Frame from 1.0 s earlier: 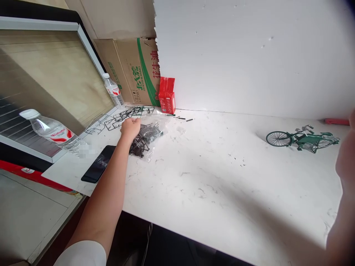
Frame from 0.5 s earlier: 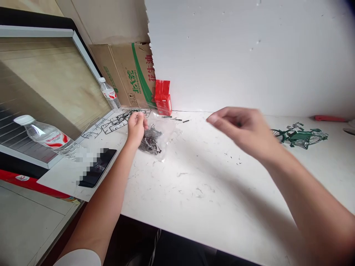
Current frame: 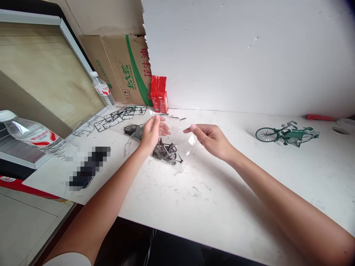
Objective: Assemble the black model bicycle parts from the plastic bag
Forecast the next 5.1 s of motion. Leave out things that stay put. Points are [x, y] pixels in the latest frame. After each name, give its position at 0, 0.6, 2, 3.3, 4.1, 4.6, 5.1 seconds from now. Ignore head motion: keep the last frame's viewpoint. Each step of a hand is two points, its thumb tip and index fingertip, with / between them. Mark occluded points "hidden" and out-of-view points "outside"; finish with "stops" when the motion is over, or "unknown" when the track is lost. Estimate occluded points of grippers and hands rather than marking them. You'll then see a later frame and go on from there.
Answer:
clear plastic bag: [171, 146] [198, 129] [193, 129] [194, 137] [187, 137] [185, 135] [185, 135]
black model bicycle frame: [169, 153] [199, 145] [175, 138] [176, 139] [182, 139] [187, 141] [190, 142]
left hand: [159, 112]/[164, 121] [177, 128]/[189, 144] [180, 131]/[177, 133] [175, 130]/[168, 139] [176, 126]/[173, 129] [175, 125]/[173, 126] [173, 124]/[175, 124]
right hand: [191, 124]/[184, 134] [243, 98]/[221, 114] [211, 127]/[216, 135] [215, 129]/[227, 136] [212, 135]/[220, 142] [211, 138]/[220, 143] [214, 138]/[222, 144]

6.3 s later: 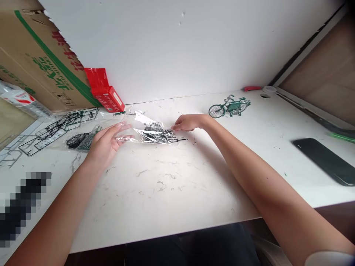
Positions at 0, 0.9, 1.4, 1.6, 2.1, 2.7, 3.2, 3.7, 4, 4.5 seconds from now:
clear plastic bag: [141, 129] [135, 127] [114, 119] [111, 118] [89, 113] hidden hidden hidden hidden hidden
black model bicycle frame: [161, 134] [166, 137] [164, 138] [164, 138] [164, 138] [164, 138] [164, 138] [171, 142] [169, 143] [167, 142]
black spoked model wheel: hidden hidden [154, 137] [154, 137] [154, 137] [154, 137] [154, 137] [162, 145] stops
left hand: [123, 123]/[126, 124] [121, 126]/[118, 123] [100, 123]/[98, 121] [95, 123]/[94, 119] [57, 114]/[61, 109] [20, 115]/[10, 113] [156, 137]/[153, 124] [168, 149]/[164, 132] [161, 152]/[161, 130] [155, 144]/[155, 126]
right hand: [171, 132]/[178, 134] [175, 127]/[180, 132] [169, 129]/[175, 133] [166, 130]/[172, 133] [163, 134]/[169, 134] [170, 129]/[178, 132] [173, 130]/[174, 124] [178, 134]/[174, 132] [182, 129]/[177, 127] [164, 154]/[164, 143]

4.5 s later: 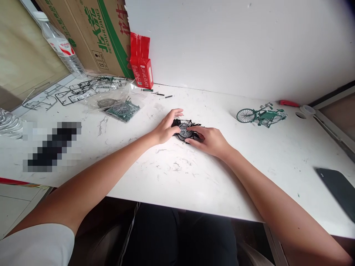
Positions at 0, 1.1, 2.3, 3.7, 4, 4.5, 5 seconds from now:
black model bicycle frame: [191, 130] [191, 131] [192, 127] [199, 123] stops
black spoked model wheel: [185, 131] [188, 133] [191, 131] [193, 129] [197, 127] [197, 129] [197, 125]
left hand: [179, 129]/[183, 112] [176, 113]/[184, 117] [184, 136]/[184, 126] [186, 131]/[193, 124] [190, 130]/[192, 126] [190, 130]/[191, 130] [186, 124]/[188, 124]
right hand: [186, 140]/[187, 131] [189, 133]/[193, 127] [193, 131]/[193, 124] [202, 132]/[196, 129] [198, 129]/[195, 126] [195, 129]/[193, 127] [200, 125]/[197, 126]

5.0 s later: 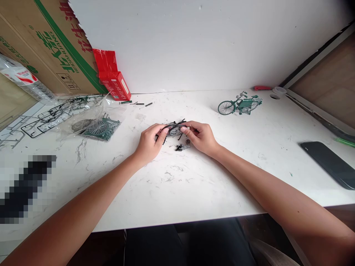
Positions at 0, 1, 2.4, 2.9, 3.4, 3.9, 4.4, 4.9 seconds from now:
black model bicycle frame: [177, 126] [177, 126] [177, 126] [177, 126] [177, 126] [174, 136] [175, 137] [179, 128]
black spoked model wheel: [165, 130] [147, 132] [142, 133] [142, 133] hidden hidden hidden hidden
black spoked model wheel: [179, 129] [197, 124] [195, 125] stops
silver model handlebar: hidden hidden hidden hidden [162, 124] [170, 131] [169, 131] [163, 125]
left hand: [168, 129]/[170, 129] [144, 125]/[148, 123] [176, 151]/[181, 135] [169, 135]/[173, 133] [163, 124]/[159, 124] [171, 132]/[167, 132] [168, 129]/[163, 131] [162, 123]/[153, 127]
right hand: [182, 127]/[180, 128] [201, 120]/[203, 119] [198, 123]/[199, 122] [198, 123]/[199, 122] [192, 120]/[193, 122] [180, 133]/[184, 137] [180, 131]/[186, 137] [190, 118]/[194, 128]

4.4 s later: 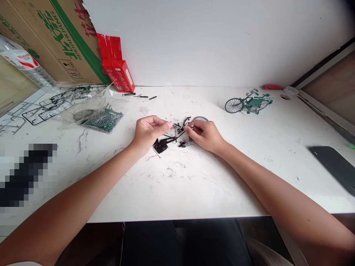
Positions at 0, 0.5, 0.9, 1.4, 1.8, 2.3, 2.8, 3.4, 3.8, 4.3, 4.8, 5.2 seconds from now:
black model bicycle frame: [180, 132] [184, 124] [190, 123] [195, 117] stops
silver model handlebar: [174, 126] [168, 119] [169, 120] [169, 119] [168, 119] [168, 120] [168, 120] [169, 121] stops
left hand: [173, 124]/[167, 125] [167, 117]/[157, 120] [168, 119]/[157, 124] [165, 116]/[163, 112] [165, 117]/[164, 114] [165, 117]/[164, 115] [165, 118]/[165, 116] [166, 118]/[166, 116] [166, 119]/[166, 117] stops
right hand: [185, 127]/[190, 133] [197, 114]/[200, 124] [201, 110]/[205, 123] [201, 112]/[201, 113] [183, 132]/[179, 130] [184, 130]/[180, 126] [185, 130]/[184, 130] [190, 135]/[186, 131] [189, 135]/[187, 135] [192, 139]/[192, 137] [191, 138]/[189, 137] [188, 136]/[184, 137]

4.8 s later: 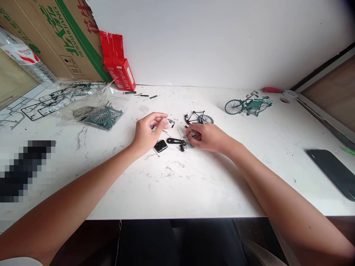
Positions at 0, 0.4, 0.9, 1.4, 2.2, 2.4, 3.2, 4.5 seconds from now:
silver model handlebar: [171, 121] [170, 122] [170, 122] [173, 122] [179, 126] stops
right hand: [191, 138]/[188, 136] [188, 135]/[184, 137] [189, 135]/[187, 134] [189, 125]/[187, 126] [189, 123]/[189, 124] [186, 125]/[189, 123] [185, 126]/[188, 124] [185, 125]/[185, 133]

